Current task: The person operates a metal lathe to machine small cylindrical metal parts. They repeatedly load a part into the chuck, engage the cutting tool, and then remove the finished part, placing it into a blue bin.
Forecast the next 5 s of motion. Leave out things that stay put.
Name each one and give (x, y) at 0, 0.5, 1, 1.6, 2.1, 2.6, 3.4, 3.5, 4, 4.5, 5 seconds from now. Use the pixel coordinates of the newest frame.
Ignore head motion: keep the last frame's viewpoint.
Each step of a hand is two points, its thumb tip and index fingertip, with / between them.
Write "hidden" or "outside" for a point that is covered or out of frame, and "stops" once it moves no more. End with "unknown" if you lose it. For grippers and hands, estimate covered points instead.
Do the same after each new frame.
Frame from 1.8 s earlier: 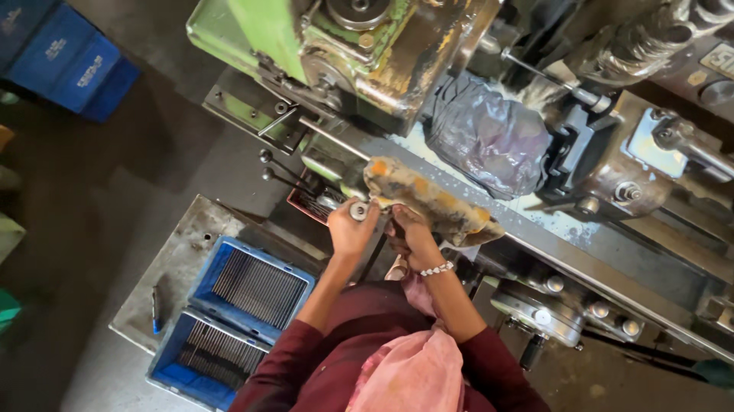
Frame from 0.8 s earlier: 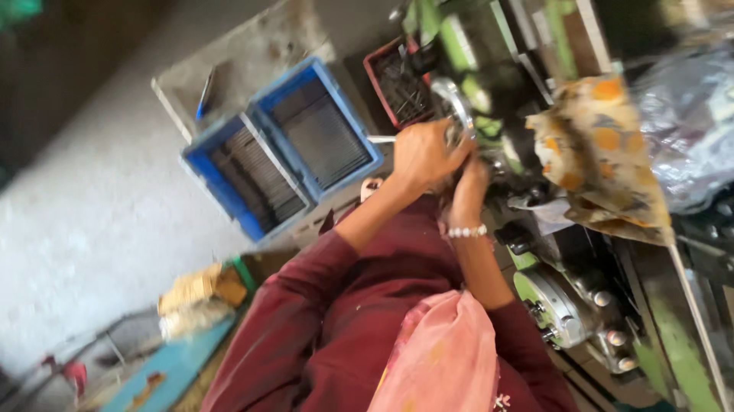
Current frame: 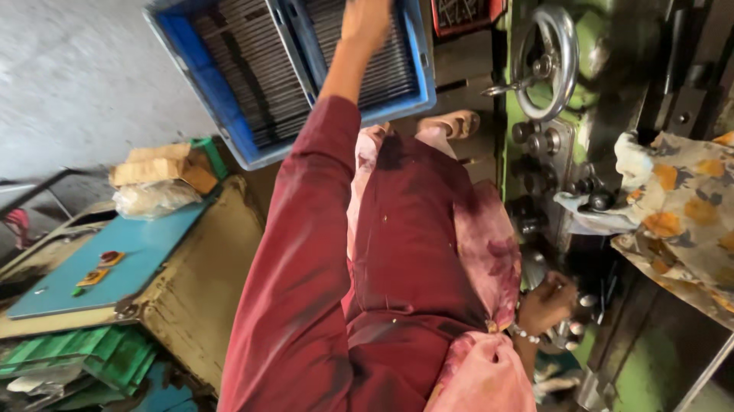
thin steel rod: hidden hidden hidden hidden hidden (529, 206) (647, 366) (687, 374) outside outside outside
ring-shaped steel drive dog: hidden hidden hidden hidden (508, 198) (567, 216) outside outside outside outside outside
small steel key wrench: hidden hidden hidden hidden (532, 212) (590, 253) (643, 358) (674, 363) outside outside outside
left hand: (385, 29)/(384, 12) (392, 55)/(373, 45) (295, 104)/(293, 98) (304, 94)/(302, 86) (372, 128)/(370, 106) (559, 212)/(578, 188) outside outside outside outside outside
right hand: (553, 275)/(554, 280) (548, 262)/(550, 261) (552, 241)/(555, 242) (548, 246)/(549, 245) (528, 207)/(533, 208) (584, 247)/(592, 245) (653, 352)/(633, 362) (638, 365)/(625, 367) (588, 408)/outside outside outside

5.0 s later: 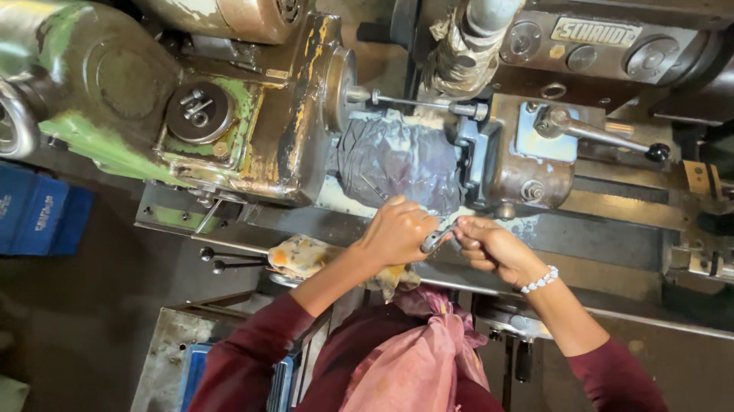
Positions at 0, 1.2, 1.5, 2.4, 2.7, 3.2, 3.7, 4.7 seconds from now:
thin steel rod: (411, 102) (425, 87) (439, 107) (435, 100) (433, 97) (433, 85) (428, 94) (436, 90)
thin steel rod: (392, 204) (441, 86) (453, 98) (435, 76) (436, 74) (431, 62) (428, 73) (435, 69)
ring-shaped steel drive dog: (431, 241) hidden hidden (417, 64) (415, 60) (410, 51) (409, 60) (412, 59)
ring-shaped steel drive dog: (375, 97) (392, 78) (409, 90) (403, 95) (401, 90) (396, 77) (396, 85) (400, 83)
steel tailstock lever with black knob: (608, 138) (603, 123) (617, 113) (613, 115) (608, 116) (610, 114) stops
left hand: (445, 238)/(424, 232) (413, 74)/(415, 80) (417, 86)/(417, 79) (418, 79)/(414, 78) (416, 73)/(415, 78) (407, 66)/(408, 65) (408, 73)/(408, 74) (413, 70)/(415, 72)
right hand: (461, 224)/(456, 239) (636, 151)/(655, 152) (648, 125)/(670, 124) (643, 129)/(661, 131) (638, 133)/(655, 133) (644, 130)/(660, 133) (644, 133)/(661, 136) (646, 136)/(664, 138)

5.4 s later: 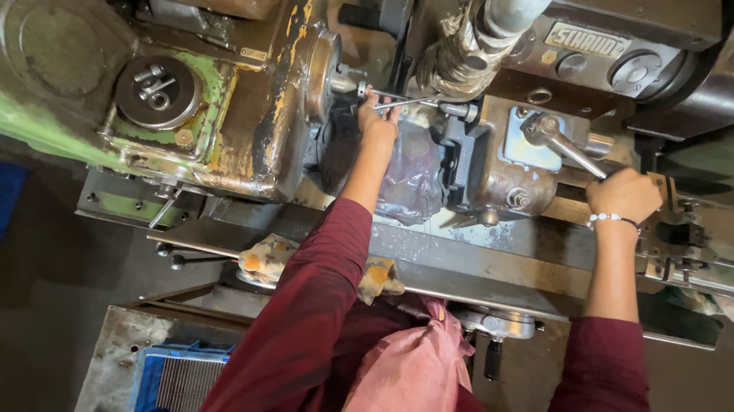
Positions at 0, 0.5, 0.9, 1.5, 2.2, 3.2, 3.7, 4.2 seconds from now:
thin steel rod: (401, 103) (390, 144) (360, 153) outside outside outside outside hidden
thin steel rod: (396, 97) (395, 125) (395, 125) (395, 125) (395, 125) hidden hidden hidden
ring-shaped steel drive dog: (362, 89) (358, 117) (358, 117) (358, 117) (358, 117) hidden hidden hidden
ring-shaped steel drive dog: hidden hidden (330, 102) outside outside outside hidden hidden
small steel key wrench: hidden hidden hidden hidden outside outside (359, 361) hidden
steel tailstock lever with black knob: (576, 154) (611, 181) (611, 181) (611, 181) (611, 181) hidden hidden hidden
left hand: (370, 94)/(369, 89) (358, 112)/(376, 107) (352, 107)/(355, 109) outside outside outside (225, 397)/(223, 391) (238, 371)/(243, 372)
right hand: (598, 184)/(619, 189) (707, 317)/(699, 310) (493, 323)/(498, 314) (388, 354)/(383, 340) outside outside (350, 360)/(357, 356) (399, 384)/(401, 382)

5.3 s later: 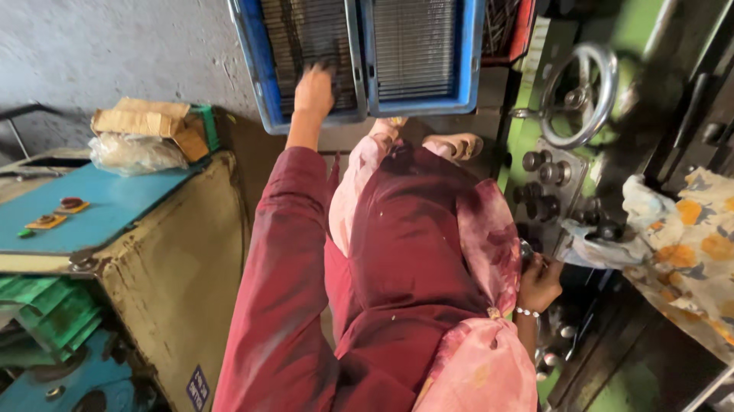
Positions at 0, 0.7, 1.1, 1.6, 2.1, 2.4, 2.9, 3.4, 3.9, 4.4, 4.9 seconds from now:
thin steel rod: hidden hidden (326, 101) (316, 74) (511, 140) outside outside outside outside outside outside
ring-shaped steel drive dog: hidden hidden (522, 249) (557, 258) (620, 274) outside outside outside outside outside outside
small steel key wrench: hidden hidden hidden hidden (594, 265) (732, 379) outside outside hidden hidden hidden
left hand: (332, 87)/(333, 68) (339, 82)/(341, 73) (326, 80)/(331, 81) (323, 90)/(328, 81) (495, 102)/(498, 102) (693, 321)/(690, 302) outside/(723, 400) outside outside outside outside
right hand: (538, 255)/(541, 256) (534, 255)/(538, 256) (534, 257)/(536, 257) (535, 254)/(539, 255) (594, 258)/(598, 259) outside outside outside outside outside outside

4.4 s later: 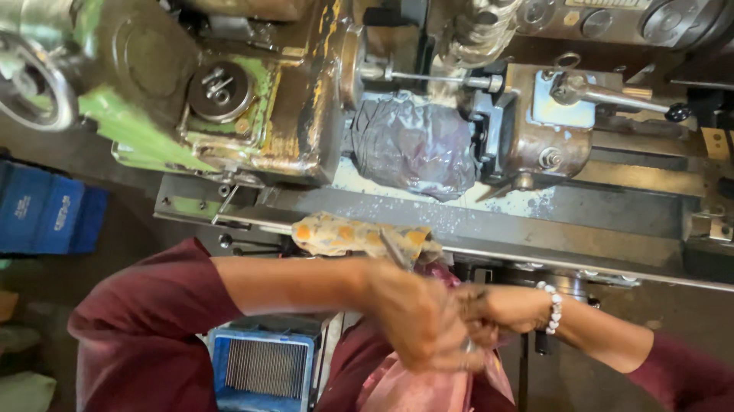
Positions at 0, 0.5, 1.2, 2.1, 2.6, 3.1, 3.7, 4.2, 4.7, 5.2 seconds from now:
thin steel rod: (427, 78) (427, 78) (413, 68) (422, 72) (419, 66) (413, 104) (307, 155) (265, 306) (302, 333) (312, 347)
thin steel rod: (407, 269) (415, 92) (435, 65) (426, 40) (427, 39) (448, 76) stops
ring-shaped steel drive dog: (389, 73) (389, 73) (391, 69) hidden hidden hidden (309, 142) (268, 303) (303, 331) (313, 346)
ring-shaped steel drive dog: (468, 343) (417, 54) (413, 35) (396, 35) (393, 37) (414, 71) stops
steel tailstock lever with black knob: (625, 101) (613, 72) (598, 65) (599, 79) (599, 71) (624, 100) (624, 100) hidden hidden hidden
left hand: (447, 336)/(477, 336) (414, 81)/(417, 85) (408, 62)/(410, 58) (394, 63)/(393, 59) (390, 61)/(391, 58) (395, 75)/(399, 76) (324, 152)/(308, 139) (280, 297)/(268, 302) (311, 312)/(307, 331) (321, 331)/(316, 341)
right hand: (455, 310)/(450, 310) (621, 96)/(669, 82) (630, 83)/(648, 84) (631, 83)/(649, 85) (628, 81)/(651, 67) outside (500, 241)/(506, 239) (345, 279)/(350, 288) (328, 309)/(324, 319) (340, 314)/(337, 324)

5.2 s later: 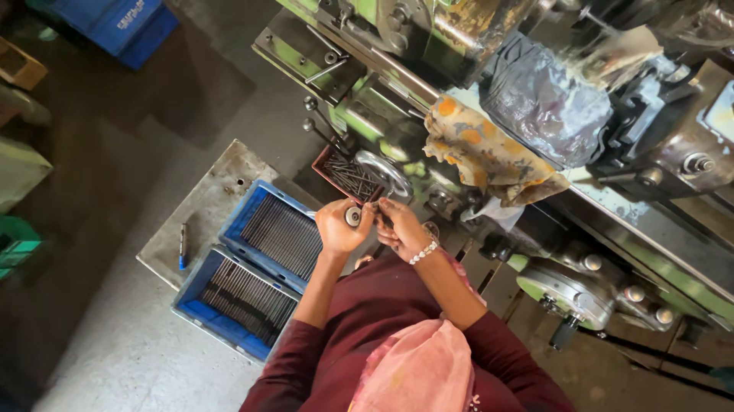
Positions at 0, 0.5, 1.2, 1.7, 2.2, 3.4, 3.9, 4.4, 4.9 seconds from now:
thin steel rod: (353, 216) (315, 213) (324, 211) (287, 244) hidden hidden hidden hidden hidden
thin steel rod: hidden hidden hidden hidden hidden hidden hidden (244, 307) (356, 221)
ring-shaped steel drive dog: (353, 216) (354, 244) (326, 203) (384, 196) hidden hidden hidden (412, 239) (357, 201)
small steel key wrench: (375, 207) hidden hidden (398, 198) hidden hidden hidden (423, 235) (375, 204)
left hand: (369, 204)/(358, 212) (364, 235)/(350, 237) (344, 197)/(336, 209) (300, 217)/(300, 213) (272, 211)/(262, 209) (260, 290)/(257, 280) (265, 287)/(259, 281) (246, 294)/(244, 286) (363, 216)/(355, 194)
right hand: (384, 201)/(379, 208) (373, 232)/(370, 245) (353, 201)/(347, 214) (389, 195)/(396, 194) (456, 249)/(458, 248) (426, 230)/(430, 230) (427, 235)/(430, 232) (419, 234)/(424, 232) (369, 204)/(374, 204)

